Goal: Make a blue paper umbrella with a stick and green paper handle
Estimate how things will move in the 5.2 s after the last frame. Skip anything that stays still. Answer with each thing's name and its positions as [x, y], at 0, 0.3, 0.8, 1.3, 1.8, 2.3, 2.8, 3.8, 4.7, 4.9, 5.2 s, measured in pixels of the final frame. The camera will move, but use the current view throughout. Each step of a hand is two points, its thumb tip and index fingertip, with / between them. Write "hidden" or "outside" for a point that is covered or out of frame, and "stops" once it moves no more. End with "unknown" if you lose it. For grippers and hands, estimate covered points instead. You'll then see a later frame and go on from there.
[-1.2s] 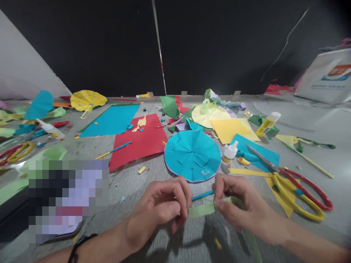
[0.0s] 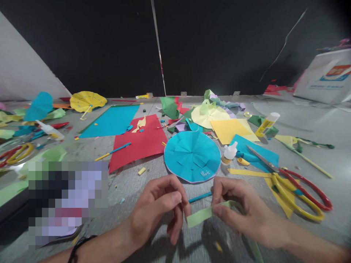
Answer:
light green paper strip: [207, 213] [207, 213] [206, 215] [206, 216] [202, 208] [201, 215] [213, 223] [217, 232] [221, 226] [207, 225] [210, 218]
left hand: [185, 194]/[187, 203] [195, 207]/[186, 205] [202, 214]/[187, 208] [201, 215]/[179, 201] [200, 202]/[197, 205] [193, 223]/[190, 219] [191, 228]/[192, 226] [189, 236]/[193, 232] [192, 233]/[192, 230] [192, 231]/[191, 229] [192, 224]/[190, 222]
right hand: [208, 207]/[221, 210] [208, 206]/[219, 210] [209, 207]/[220, 213] [209, 210]/[219, 215] [200, 206]/[212, 211] [206, 214]/[211, 222] [205, 227]/[204, 232] [211, 237]/[212, 241] [217, 229]/[218, 233] [219, 225]/[219, 228] [226, 217]/[227, 220]

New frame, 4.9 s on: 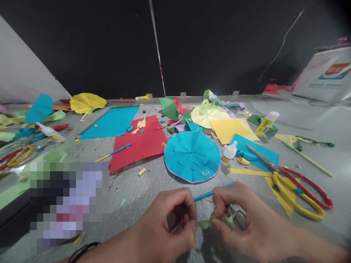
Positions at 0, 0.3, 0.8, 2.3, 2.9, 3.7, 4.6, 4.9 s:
light green paper strip: [207, 224] [211, 218] [228, 192] [207, 228] [206, 224] [209, 224] [209, 221] [204, 229]
left hand: [193, 230]/[192, 229] [193, 224]/[190, 222] [193, 209]/[185, 212] [203, 219]/[197, 222] [199, 210]/[191, 216] [195, 206]/[188, 213] [200, 207]/[192, 191] [206, 209]/[192, 238]
right hand: [220, 224]/[220, 228] [226, 216]/[228, 219] [229, 189]/[249, 196] [209, 228]/[208, 228] [208, 223]/[211, 223] [201, 224]/[211, 219] [205, 223]/[213, 219] [199, 225]/[205, 224]

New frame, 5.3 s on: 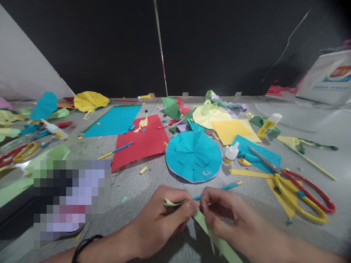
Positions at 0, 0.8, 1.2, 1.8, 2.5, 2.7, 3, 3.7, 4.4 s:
light green paper strip: [203, 221] [204, 222] [197, 215] [198, 215] [193, 210] [182, 204] [174, 197] [168, 173] [173, 182]
left hand: [202, 202]/[185, 231] [197, 196]/[179, 225] [194, 190]/[184, 205] [195, 197]/[179, 222] [210, 220]/[191, 225] [203, 210]/[182, 234] [199, 201]/[178, 226] [178, 168]/[164, 188] [194, 186]/[183, 200]
right hand: [201, 223]/[207, 221] [206, 223]/[211, 223] [207, 227]/[211, 225] [206, 225]/[211, 222] [202, 227]/[208, 223] [202, 227]/[209, 225] [204, 226]/[212, 223] [206, 215]/[205, 203] [204, 191]/[206, 198]

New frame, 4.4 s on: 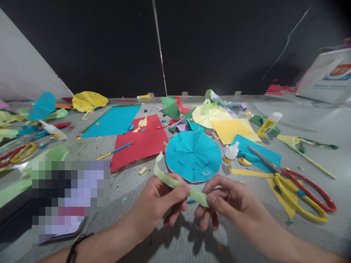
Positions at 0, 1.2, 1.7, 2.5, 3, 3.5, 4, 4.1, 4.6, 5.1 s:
light green paper strip: [173, 183] [178, 181] [181, 184] [175, 185] [175, 182] [174, 180] [182, 180] [192, 178] [190, 183] [188, 185]
scissors with red and yellow handles: [288, 181] [288, 181] [288, 181] [288, 181] [288, 181] [288, 181] [288, 181] [288, 181] [288, 181] [279, 175]
left hand: [193, 187]/[183, 200] [193, 186]/[187, 202] [202, 200]/[194, 205] [195, 190]/[184, 213] [193, 184]/[182, 210] [172, 160]/[178, 170] [171, 162]/[181, 173] [192, 183]/[191, 188] [199, 197]/[196, 201] [204, 214]/[201, 207]
right hand: [204, 192]/[206, 199] [196, 206]/[202, 228] [189, 213]/[192, 225] [189, 211]/[205, 223] [192, 201]/[208, 218] [192, 220]/[211, 230] [193, 232]/[207, 241] [195, 220]/[204, 233] [248, 209]/[234, 202] [285, 185]/[301, 193]

